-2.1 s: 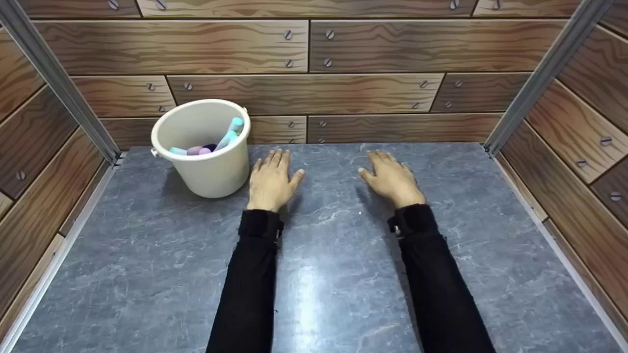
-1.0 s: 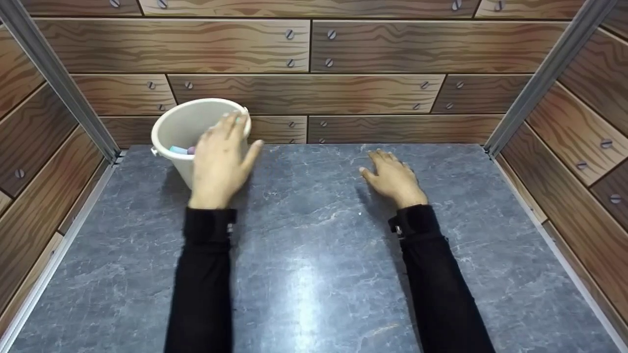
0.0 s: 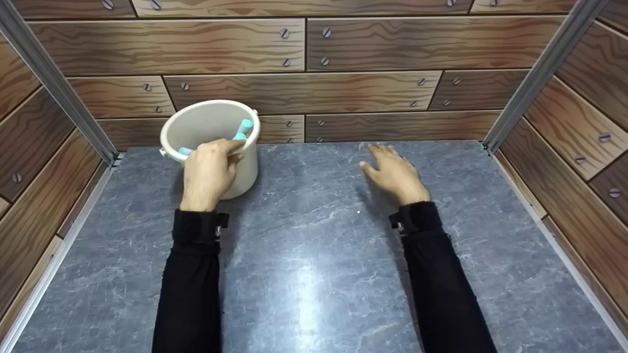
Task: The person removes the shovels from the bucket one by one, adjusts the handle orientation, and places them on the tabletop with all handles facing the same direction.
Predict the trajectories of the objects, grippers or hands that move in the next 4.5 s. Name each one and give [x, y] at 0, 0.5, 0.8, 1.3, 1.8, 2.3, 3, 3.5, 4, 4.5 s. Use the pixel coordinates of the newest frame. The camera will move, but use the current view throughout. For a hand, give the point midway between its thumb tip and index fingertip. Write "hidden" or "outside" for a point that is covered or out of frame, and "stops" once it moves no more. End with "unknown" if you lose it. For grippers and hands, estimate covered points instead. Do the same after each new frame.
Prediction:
cream plastic bucket: [213, 148] [253, 156] [276, 159] stops
light blue toy shovel: [243, 128] [243, 128] [243, 128] [243, 128] [243, 128] [243, 128] [243, 128] [243, 128] [290, 156] [285, 157]
left hand: [256, 154] [290, 168] [308, 176] [280, 148] [248, 151] [253, 153] stops

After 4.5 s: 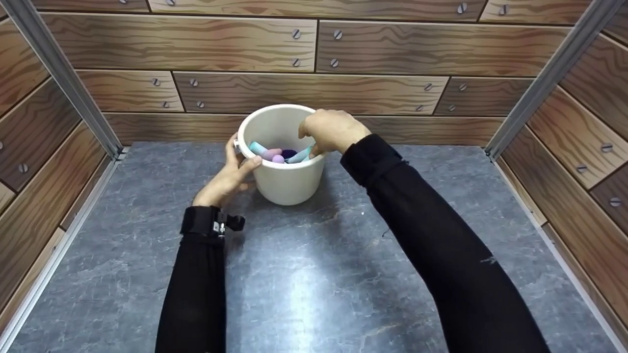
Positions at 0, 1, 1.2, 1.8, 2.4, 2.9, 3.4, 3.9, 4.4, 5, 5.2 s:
light blue toy shovel: [299, 155] [298, 150] [297, 150] [296, 145] [296, 132] [299, 119] [308, 105] [338, 96] [374, 101] [407, 112] [414, 114]
right hand: [316, 155] [317, 156] [316, 155] [314, 141] [315, 121] [323, 109] [342, 96] [374, 90] [404, 97] [434, 109] [440, 112]

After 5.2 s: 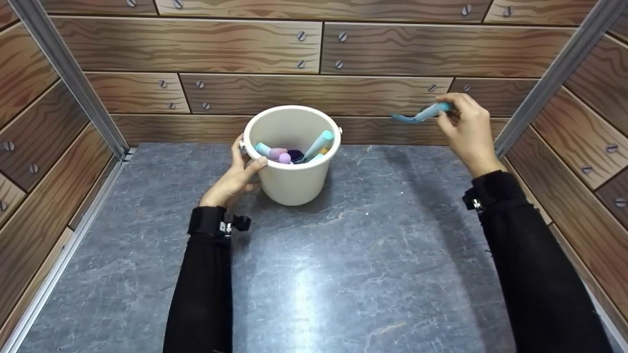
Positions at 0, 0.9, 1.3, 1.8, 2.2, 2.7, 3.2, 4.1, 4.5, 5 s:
light blue toy shovel: [420, 116] [450, 137] [462, 147] [467, 152] [465, 154] [460, 160] stops
right hand: [445, 113] [470, 131] [482, 140] [485, 148] [483, 158] [474, 173] [475, 184] [462, 164] [443, 152] [414, 138]

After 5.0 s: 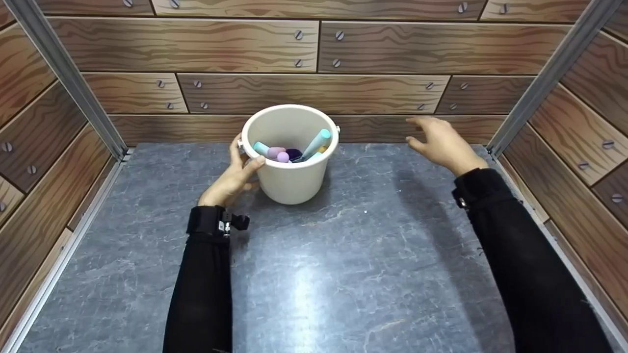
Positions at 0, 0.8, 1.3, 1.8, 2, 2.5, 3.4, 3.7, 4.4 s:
purple toy shovel with pink handle: [285, 156] [285, 156] [285, 156] [285, 156] [285, 156] [285, 156] [285, 153] [288, 149] [292, 144]
right hand: [412, 136] [365, 127] [339, 130] [314, 140] [305, 147] [291, 160] [288, 162] [291, 160] [296, 153]

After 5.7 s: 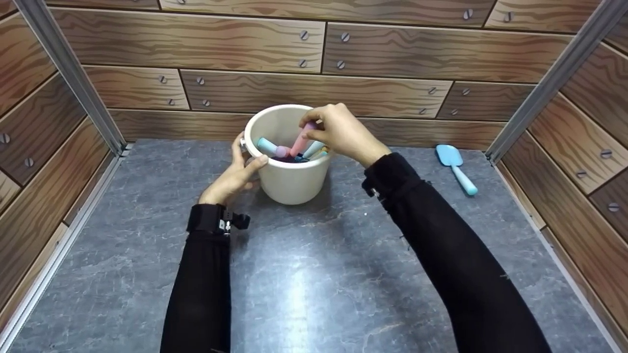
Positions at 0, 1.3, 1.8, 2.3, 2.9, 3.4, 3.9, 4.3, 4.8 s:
purple toy shovel with pink handle: [299, 145] [313, 121] [320, 109] [338, 101] [369, 97] [387, 105] [403, 114] [410, 122] [415, 137]
right hand: [311, 139] [339, 109] [353, 96] [372, 89] [402, 90] [418, 101] [431, 111] [433, 120] [437, 133]

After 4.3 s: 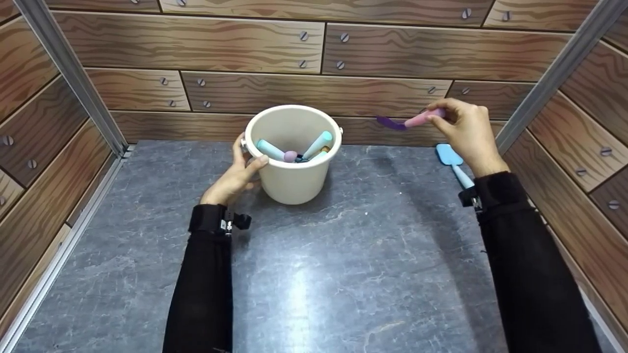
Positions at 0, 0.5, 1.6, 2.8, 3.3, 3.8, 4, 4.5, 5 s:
purple toy shovel with pink handle: [409, 122] [415, 135] [435, 154] [435, 161] [432, 166] [432, 166] [426, 157] stops
right hand: [433, 119] [437, 132] [453, 151] [440, 172] [444, 189] [442, 194] [439, 183] [429, 157] [412, 147]

